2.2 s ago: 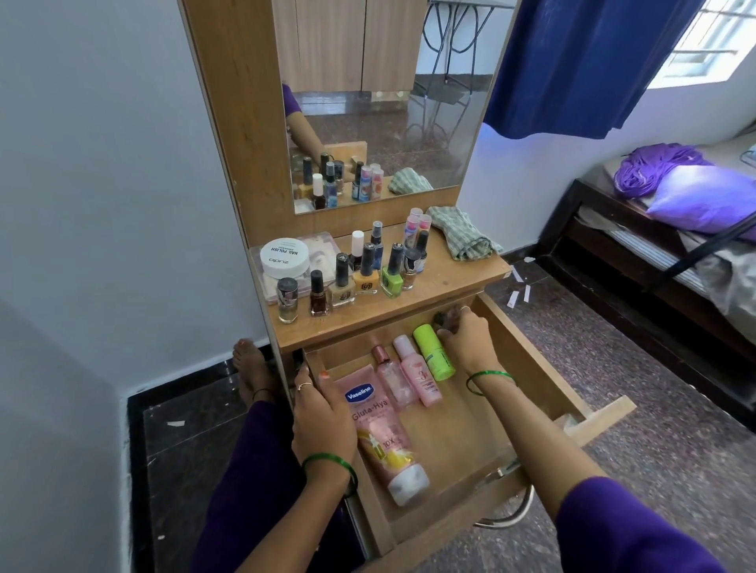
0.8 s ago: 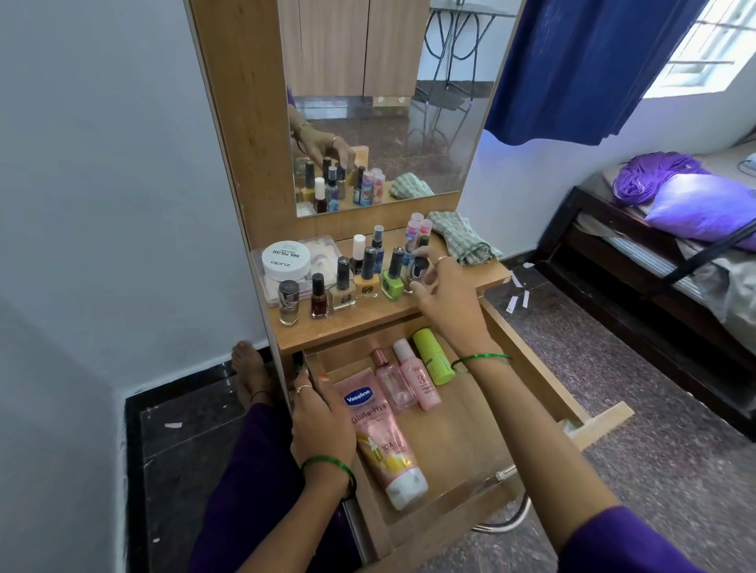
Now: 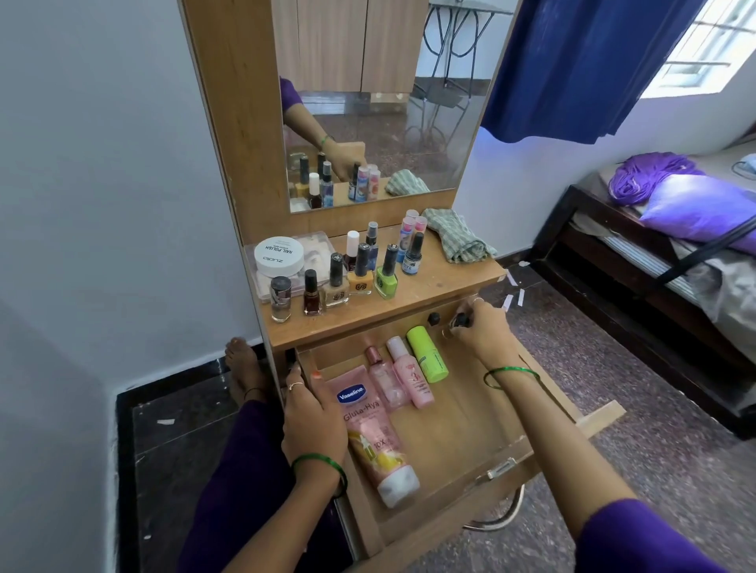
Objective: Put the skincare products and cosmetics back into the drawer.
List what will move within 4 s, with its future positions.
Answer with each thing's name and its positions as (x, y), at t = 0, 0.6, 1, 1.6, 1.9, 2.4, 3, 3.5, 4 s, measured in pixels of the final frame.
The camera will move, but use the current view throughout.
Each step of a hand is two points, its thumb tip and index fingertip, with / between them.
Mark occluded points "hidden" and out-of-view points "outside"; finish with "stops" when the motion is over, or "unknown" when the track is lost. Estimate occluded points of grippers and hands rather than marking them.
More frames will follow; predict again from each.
blue-label nail polish with black cap: (412, 255) (412, 255) (412, 255) (424, 263) (470, 282) (461, 318) (456, 320) stops
right hand: (455, 332)/(458, 318) (449, 334)/(454, 320) (470, 298)/(465, 291) (424, 260)/(433, 256) (476, 271)/(480, 273) (465, 310)/(469, 307) (465, 317)/(462, 306) (446, 252)/(438, 213) (424, 237)/(431, 221)

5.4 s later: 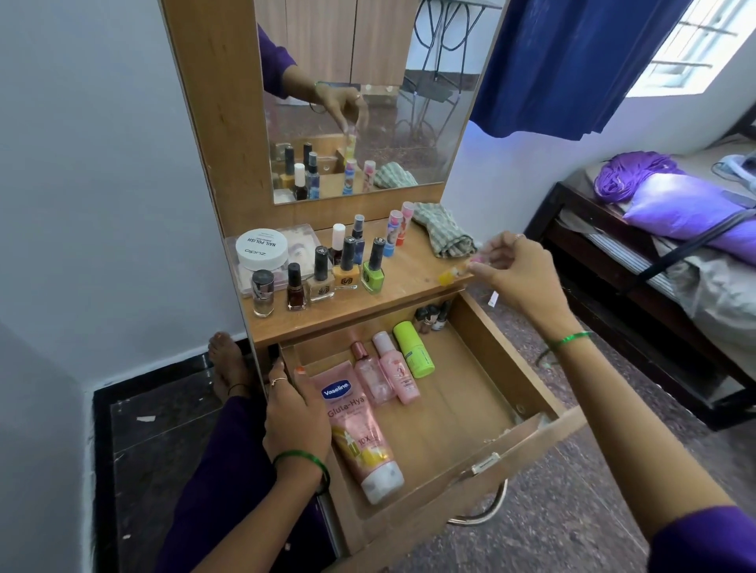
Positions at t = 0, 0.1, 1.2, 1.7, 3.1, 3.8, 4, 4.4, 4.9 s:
lip balm with yellow base: (462, 271) (478, 290) (454, 306) stops
lip balm with red base: (404, 222) (404, 222) (404, 222) (404, 222) (463, 316) (457, 317) stops
lip balm with blue base: (392, 233) (392, 233) (392, 233) (392, 233) (392, 233) (392, 233) (392, 233) (395, 238) (481, 325)
left hand: (296, 371)/(294, 376) (295, 370)/(291, 372) (297, 371)/(289, 370) (296, 369)/(293, 375) (298, 368)/(285, 358) (299, 369)/(287, 356) (299, 369)/(288, 358) (295, 369)/(290, 366) (295, 368)/(291, 364)
right hand: (468, 265)/(479, 257) (482, 286)/(491, 279) (494, 302)/(484, 293) (424, 215)/(403, 184) (465, 323)/(466, 322) (487, 292)/(482, 281) (454, 236)/(452, 208) (409, 235)/(397, 227) (488, 330)/(478, 321)

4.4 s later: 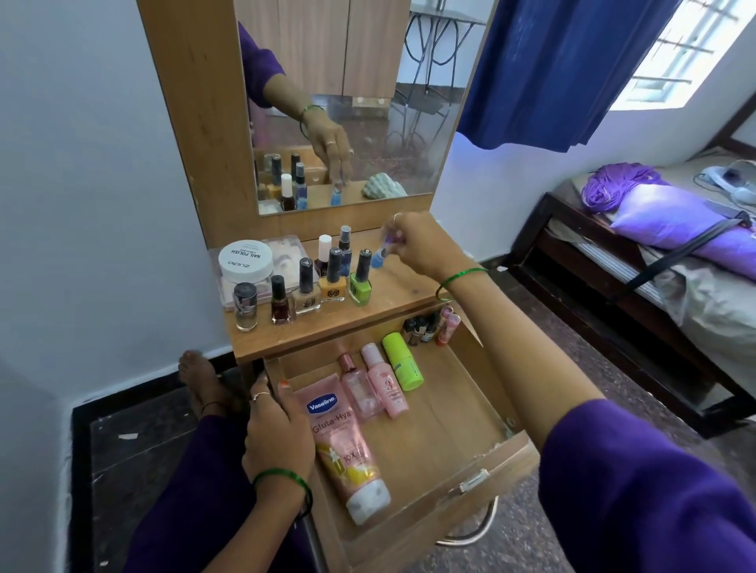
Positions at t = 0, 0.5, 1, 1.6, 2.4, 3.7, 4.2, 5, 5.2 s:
lip balm with blue base: (383, 249) (470, 336) (454, 336) (454, 338) (425, 346) stops
green nail polish: (360, 280) (360, 280) (360, 280) (360, 280) (360, 280) (432, 333) (430, 338) (421, 336) (421, 336)
left hand: (279, 384)/(275, 381) (279, 383)/(276, 379) (279, 382)/(278, 383) (283, 387)/(283, 384) (296, 388)/(276, 381) (296, 391)/(265, 366) (309, 399)/(261, 364) (304, 392)/(259, 359) (299, 389)/(261, 359)
right hand: (396, 245)/(384, 238) (477, 342)/(468, 332) (463, 340)/(463, 327) (457, 348)/(464, 328) (416, 277)/(420, 255) (435, 324)/(450, 327) (431, 323)/(442, 323) (357, 245)/(336, 223) (352, 239)/(330, 239)

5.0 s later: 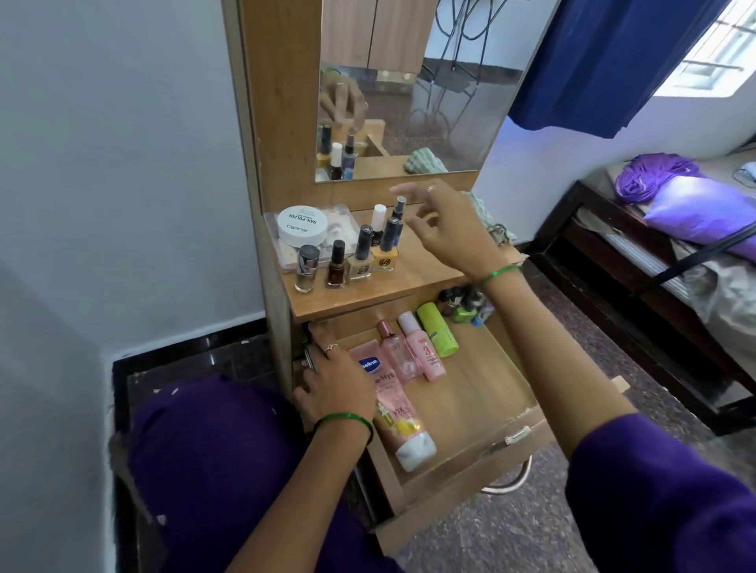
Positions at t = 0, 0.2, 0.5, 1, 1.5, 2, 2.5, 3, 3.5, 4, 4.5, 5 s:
yellow-orange nail polish: (386, 249) (380, 244) (382, 243) (412, 245) (494, 309) (463, 312) (453, 312) stops
beige nail polish: (360, 258) (360, 258) (360, 258) (360, 258) (360, 258) (360, 258) (360, 258) (360, 258) (360, 258) (360, 258) (365, 258) (497, 309)
right hand: (413, 215)/(394, 192) (408, 210)/(386, 209) (409, 227)/(385, 217) (427, 235)/(421, 226) (509, 300)/(506, 293) (474, 307)/(472, 300) (456, 304)/(463, 301) (452, 295)/(461, 299) (502, 265)/(497, 269) (390, 232)/(374, 199) (378, 239)/(366, 230) (518, 298)/(507, 300)

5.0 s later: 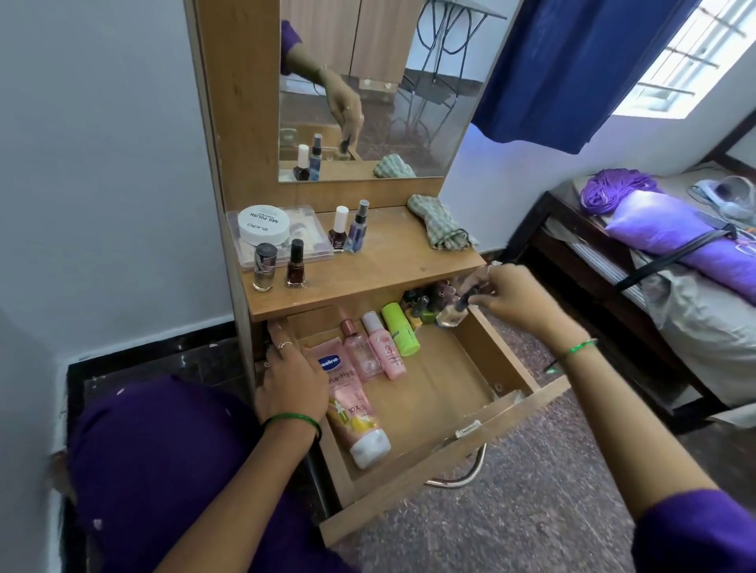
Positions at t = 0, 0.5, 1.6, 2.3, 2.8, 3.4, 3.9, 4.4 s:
beige nail polish: (455, 311) (435, 320) (427, 330) hidden hidden (430, 321) stops
small blue spray bottle: (357, 227) (357, 227) (357, 227) (355, 227) (413, 267) (459, 316) (457, 320) (456, 321)
right hand: (474, 301)/(463, 302) (458, 318)/(436, 311) (435, 334)/(435, 322) (350, 248)/(361, 217) (406, 273)/(409, 270) (459, 327)/(462, 328) (459, 335)/(453, 334) (461, 334)/(458, 338)

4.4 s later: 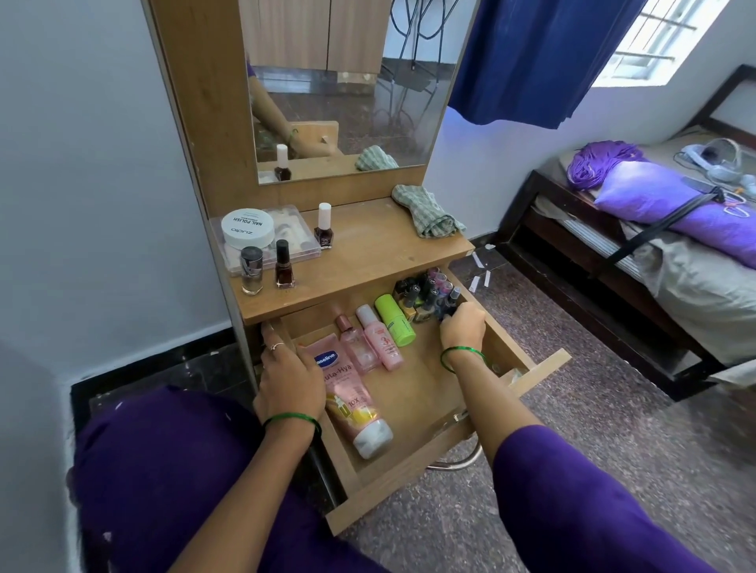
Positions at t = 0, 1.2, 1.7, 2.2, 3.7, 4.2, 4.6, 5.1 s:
dark nail polish with white cap: (324, 227) (369, 241) (462, 305) (456, 315) (444, 317) hidden hidden hidden
dark red nail polish with black cap: (283, 266) (283, 266) (283, 266) (283, 266) (316, 271) (455, 309) (447, 318) (439, 320)
right hand: (456, 318)/(453, 323) (366, 250)/(354, 241) (467, 315)/(457, 306) (468, 316)/(458, 318) (318, 266)/(318, 260) (461, 305)/(457, 300) (450, 310)/(443, 299) (456, 314)/(446, 308)

